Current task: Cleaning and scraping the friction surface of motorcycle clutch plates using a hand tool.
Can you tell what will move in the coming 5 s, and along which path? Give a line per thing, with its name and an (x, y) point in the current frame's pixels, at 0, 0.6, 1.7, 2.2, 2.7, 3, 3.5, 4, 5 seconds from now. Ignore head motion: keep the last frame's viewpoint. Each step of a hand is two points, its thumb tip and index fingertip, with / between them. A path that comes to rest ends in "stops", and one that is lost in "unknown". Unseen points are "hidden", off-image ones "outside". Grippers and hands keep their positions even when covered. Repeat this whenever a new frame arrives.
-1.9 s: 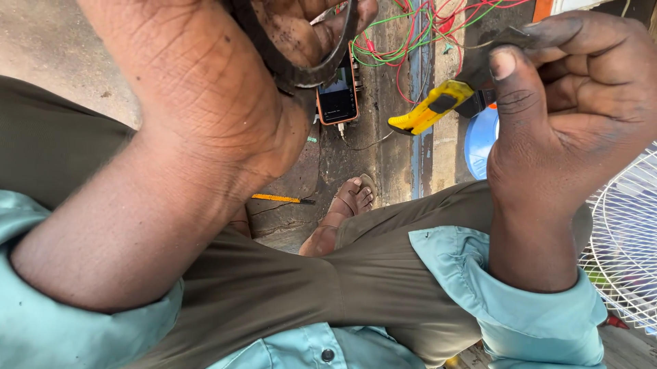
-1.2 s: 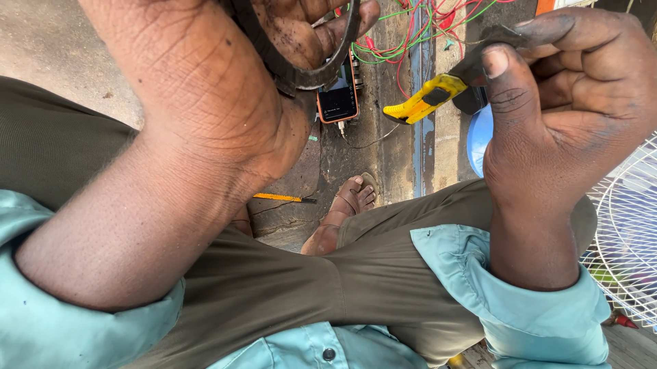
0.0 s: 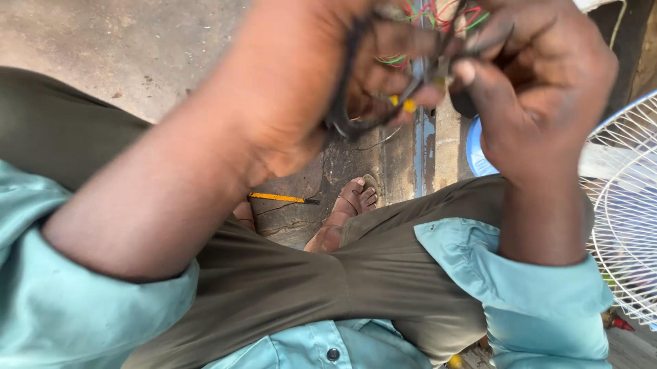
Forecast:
black ring-shaped clutch plate: (392, 64) (414, 91) hidden (346, 4) (398, 27) (407, 56) (404, 69) (397, 75) (388, 85)
yellow utility knife with sandpaper on its blade: (426, 87) (426, 116) (418, 157) (450, 46) (453, 117) (429, 120) (419, 117) (410, 128) (402, 137)
left hand: outside/(420, 18) (467, 29)/(470, 56) (437, 53)/(439, 16) outside outside outside outside/(446, 2) (357, 4)/(423, 20) (340, 40)/(374, 65)
right hand: (466, 44)/(490, 40) (455, 85)/(479, 67) (496, 74)/(487, 72) (531, 26)/(541, 10) (500, 33)/(519, 3) (443, 33)/(470, 7) (424, 47)/outside (400, 66)/(427, 24) (392, 69)/(407, 48)

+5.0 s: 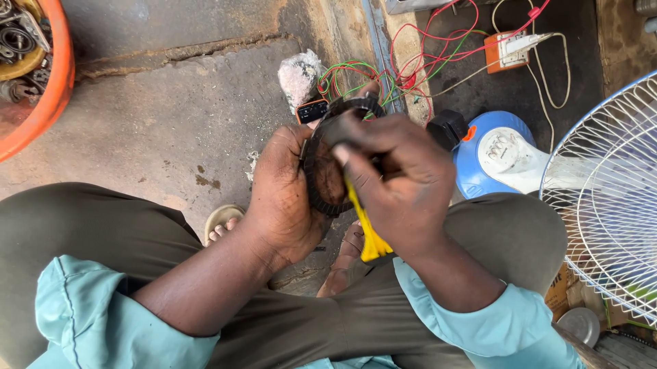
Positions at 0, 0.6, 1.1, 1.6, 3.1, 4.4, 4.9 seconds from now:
yellow utility knife with sandpaper on its blade: (358, 200) (357, 203) (368, 196) (369, 198) (398, 181) (392, 162) (386, 151)
left hand: (303, 130)/(332, 144) (303, 131)/(332, 141) (327, 134)/(374, 97) (351, 152)/(371, 131) (277, 96)/(376, 113) (310, 113)/(372, 111) (316, 121)/(363, 115)
right hand: (342, 149)/(349, 135) (343, 153)/(350, 134) (371, 156)/(386, 135) (375, 154)/(388, 135) (400, 126)/(417, 98) (383, 135)/(397, 100) (376, 137)/(388, 111)

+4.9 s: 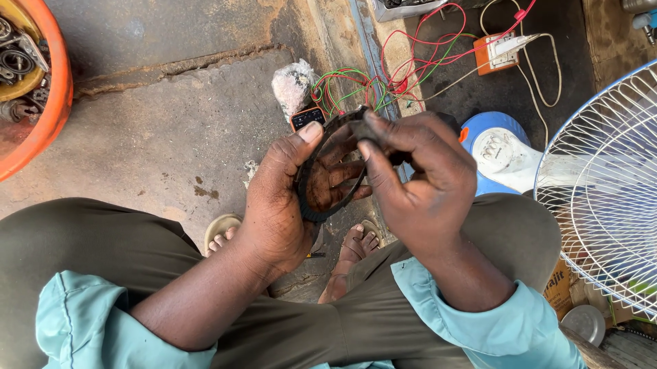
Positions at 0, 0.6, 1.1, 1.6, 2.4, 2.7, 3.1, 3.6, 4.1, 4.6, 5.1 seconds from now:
black ring-shaped clutch plate: (337, 164) (340, 167) (344, 169) (347, 169) (355, 175) (353, 176) (350, 179) (349, 179) (350, 178) (352, 178) (328, 134)
yellow utility knife with sandpaper on its blade: (374, 159) (373, 191) (357, 194) (353, 204) (357, 220) (356, 216) (354, 215) (353, 215) (362, 214) (356, 211) (371, 196)
left hand: (304, 134)/(351, 125) (294, 120)/(358, 131) (309, 125)/(359, 129) (310, 126)/(363, 130) (328, 149)/(352, 164) (326, 148)/(356, 152) (327, 154)/(361, 145) (327, 155)/(360, 149) (328, 148)/(360, 150) (327, 154)/(357, 154) (309, 115)/(341, 95)
right hand: (364, 145)/(373, 121) (343, 170)/(356, 142) (339, 168)/(349, 144) (340, 172)/(349, 148) (349, 179)/(356, 155) (345, 178)/(353, 161) (340, 178)/(348, 166) (337, 179)/(346, 169) (352, 176)/(360, 152) (343, 178)/(352, 160) (364, 162)/(376, 144)

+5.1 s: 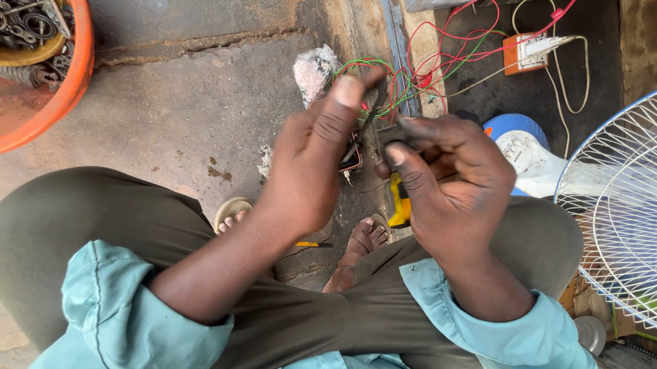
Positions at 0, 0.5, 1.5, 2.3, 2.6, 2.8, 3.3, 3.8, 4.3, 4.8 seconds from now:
black ring-shaped clutch plate: (361, 118) (345, 75) (327, 98) (347, 98) (346, 97) (348, 111) (372, 153) (371, 158) stops
yellow utility knife with sandpaper on its blade: (397, 187) (432, 174) (420, 168) (420, 171) (418, 172) (412, 174) (398, 195) (383, 192) (377, 198) (374, 201)
left hand: (348, 94)/(376, 80) (386, 125)/(344, 28) (273, 36)/(340, 36) (261, 53)/(360, 45) (262, 44)/(355, 42) (298, 59)/(371, 53) (334, 100)/(395, 119) (344, 107)/(389, 118) stops
right hand: (394, 151)/(408, 133) (435, 129)/(454, 115) (418, 127)/(436, 114) (417, 125)/(435, 114) (417, 124)/(435, 108) (412, 133)/(429, 113) (399, 144)/(416, 120) (377, 144)/(390, 128) (369, 150)/(383, 135) (364, 155)/(376, 141)

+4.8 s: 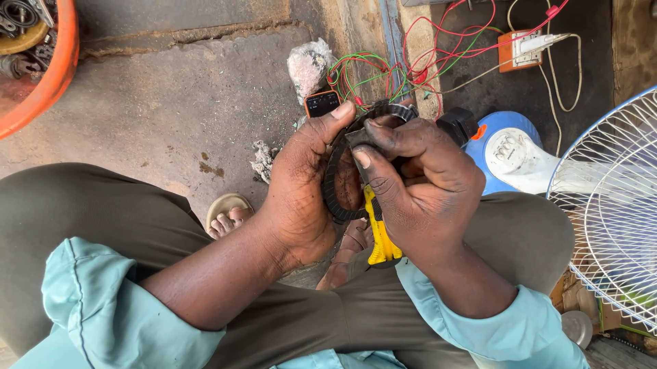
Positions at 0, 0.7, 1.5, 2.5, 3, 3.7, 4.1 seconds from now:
left hand: (340, 109)/(388, 114) (336, 105)/(390, 114) (338, 108)/(376, 119) (338, 108)/(384, 117) (343, 106)/(382, 115) stops
right hand: (362, 155)/(375, 141) (360, 161)/(372, 141) (368, 152)/(382, 140) (350, 164)/(360, 146) (370, 145)/(384, 131) (361, 157)/(372, 148) (370, 150)/(382, 136)

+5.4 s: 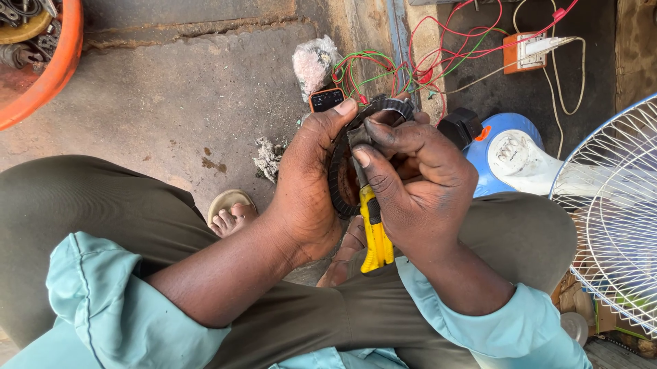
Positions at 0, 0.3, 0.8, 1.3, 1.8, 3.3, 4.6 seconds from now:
black ring-shaped clutch plate: (370, 156) (371, 155) (370, 143) (311, 75) (319, 78) (323, 79) (342, 87)
yellow utility knife with sandpaper on its blade: (370, 205) (361, 217) (417, 198) (449, 180) (443, 178) stops
left hand: (341, 108)/(382, 113) (334, 109)/(390, 118) (329, 77)/(394, 84) (193, 37)/(283, 75) (208, 40)/(294, 75) (213, 42)/(294, 76) (265, 38)/(350, 35)
right hand: (363, 156)/(374, 139) (350, 168)/(359, 144) (427, 138)/(444, 123) (472, 109)/(484, 98) (462, 104)/(473, 98) (453, 106)/(464, 96) (451, 102)/(462, 95)

